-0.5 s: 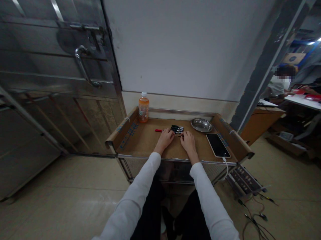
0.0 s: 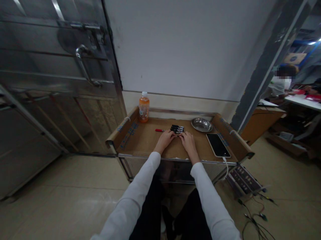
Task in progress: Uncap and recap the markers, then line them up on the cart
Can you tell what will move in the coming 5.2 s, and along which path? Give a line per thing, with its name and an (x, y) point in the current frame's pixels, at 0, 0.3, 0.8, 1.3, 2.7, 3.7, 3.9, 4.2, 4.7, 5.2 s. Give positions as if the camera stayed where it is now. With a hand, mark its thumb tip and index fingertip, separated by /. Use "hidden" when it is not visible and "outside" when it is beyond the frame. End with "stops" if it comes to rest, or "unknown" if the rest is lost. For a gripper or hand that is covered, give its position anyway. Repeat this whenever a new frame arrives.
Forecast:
black-capped marker: (176, 134) (176, 134) (176, 134) (176, 134) (175, 132) (162, 124) (163, 124) (164, 125) (166, 126) (167, 127)
left hand: (175, 136)/(175, 137) (174, 135)/(174, 136) (174, 135)/(174, 135) (174, 135)/(174, 135) (176, 134)/(176, 133) (163, 126)/(162, 125) (163, 126)/(162, 125) (165, 126)/(163, 126) (166, 127)/(165, 127) (167, 128)/(166, 128)
right hand: (181, 136)/(180, 136) (181, 136)/(179, 136) (181, 136)/(179, 135) (181, 136)/(179, 135) (182, 135)/(180, 129) (174, 137)/(173, 132) (170, 135)/(168, 131) (167, 135)/(168, 133) (173, 134)/(170, 131) (174, 131)/(172, 131)

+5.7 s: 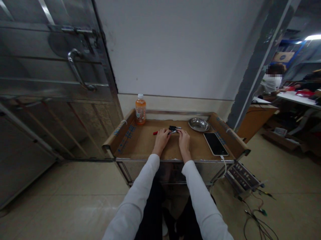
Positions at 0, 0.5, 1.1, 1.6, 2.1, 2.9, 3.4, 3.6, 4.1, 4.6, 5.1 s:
black-capped marker: (171, 133) (171, 133) (161, 131) stops
left hand: (170, 135)/(171, 133) (171, 135)/(171, 132) (160, 132)/(160, 132) (162, 132)/(162, 131) (161, 133)/(162, 131) (170, 133)/(172, 132) (172, 134)/(172, 134) (173, 135)/(173, 135) (172, 133)/(174, 129) (173, 134)/(175, 128) (173, 135)/(175, 132)

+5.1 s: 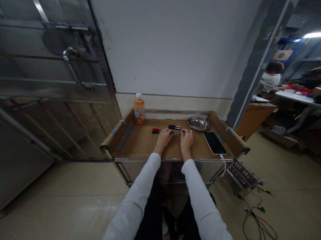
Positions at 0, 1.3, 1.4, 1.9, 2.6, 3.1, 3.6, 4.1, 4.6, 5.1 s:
black-capped marker: (175, 132) (158, 132) stops
black-capped marker: (175, 127) (175, 127) (175, 127) (173, 128) (174, 131) (175, 131) (174, 130) (176, 129) (175, 132) (167, 130)
left hand: (172, 134)/(174, 131) (159, 134)/(159, 132) (160, 133)/(159, 132) (170, 133)/(172, 131) (173, 133)/(174, 132) (173, 133)/(175, 132) unknown
right hand: (183, 132)/(182, 131) (176, 134)/(175, 129) (175, 134)/(174, 129) (175, 134)/(173, 130) (178, 133)/(177, 132) (180, 133)/(177, 133) (178, 134)/(175, 132) (181, 132)/(179, 131) (183, 133)/(181, 131) (178, 133)/(176, 126)

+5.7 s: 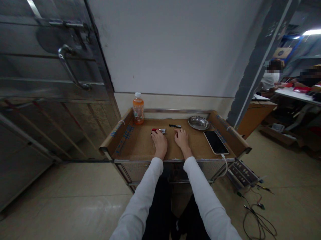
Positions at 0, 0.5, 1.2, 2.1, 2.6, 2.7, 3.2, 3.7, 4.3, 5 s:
black-capped marker: (175, 126) (175, 126) (176, 130) (176, 130) (176, 131) (176, 131) (176, 130) (176, 130) (174, 130) (168, 131)
left hand: (160, 135)/(160, 133) (161, 133)/(161, 132) (172, 132)/(173, 132) (173, 132)/(174, 132) (173, 132)/(174, 132) (173, 132)/(174, 132) (172, 132)/(174, 131) (173, 132)/(176, 128) (172, 133)/(172, 131) (168, 134)/(168, 131)
right hand: (177, 134)/(175, 131) (176, 132)/(174, 127) (179, 132)/(177, 131) (179, 131)/(178, 131) (179, 131)/(177, 131) (179, 131)/(177, 131) (179, 130)/(177, 130) (178, 131)/(175, 130) (183, 131)/(180, 129) (177, 135)/(177, 123)

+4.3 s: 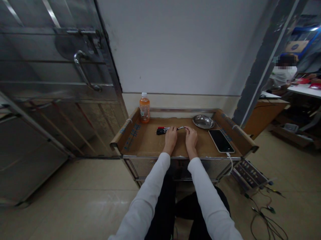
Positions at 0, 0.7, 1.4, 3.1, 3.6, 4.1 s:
black-capped marker: (179, 129) (173, 129) (165, 135) stops
left hand: (177, 131)/(177, 130) (172, 132)/(173, 129) (165, 135)/(165, 133) unknown
right hand: (187, 129)/(185, 127) (182, 133)/(182, 122) (183, 135)/(182, 130) (183, 134)/(181, 131) (178, 135)/(174, 134) (170, 136)/(169, 136)

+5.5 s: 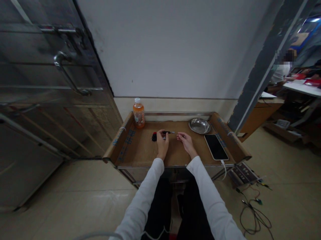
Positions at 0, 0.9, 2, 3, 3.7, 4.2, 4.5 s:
black-capped marker: (158, 139) (158, 139) (158, 139) (173, 138) (173, 137) stops
black-capped marker: (168, 132) (175, 137) (176, 135) (176, 135) (176, 135) hidden hidden
left hand: (167, 133)/(165, 131) (172, 138)/(173, 137) (165, 139)/(164, 136) (174, 139)/(173, 136) (172, 137)/(171, 133) (169, 136)/(169, 131) (168, 135)/(169, 132)
right hand: (179, 135)/(178, 134) (177, 138)/(174, 138) (181, 139)/(180, 137) (178, 141)/(174, 135) (177, 140)/(173, 138) (178, 139)/(176, 137) (180, 138)/(178, 137)

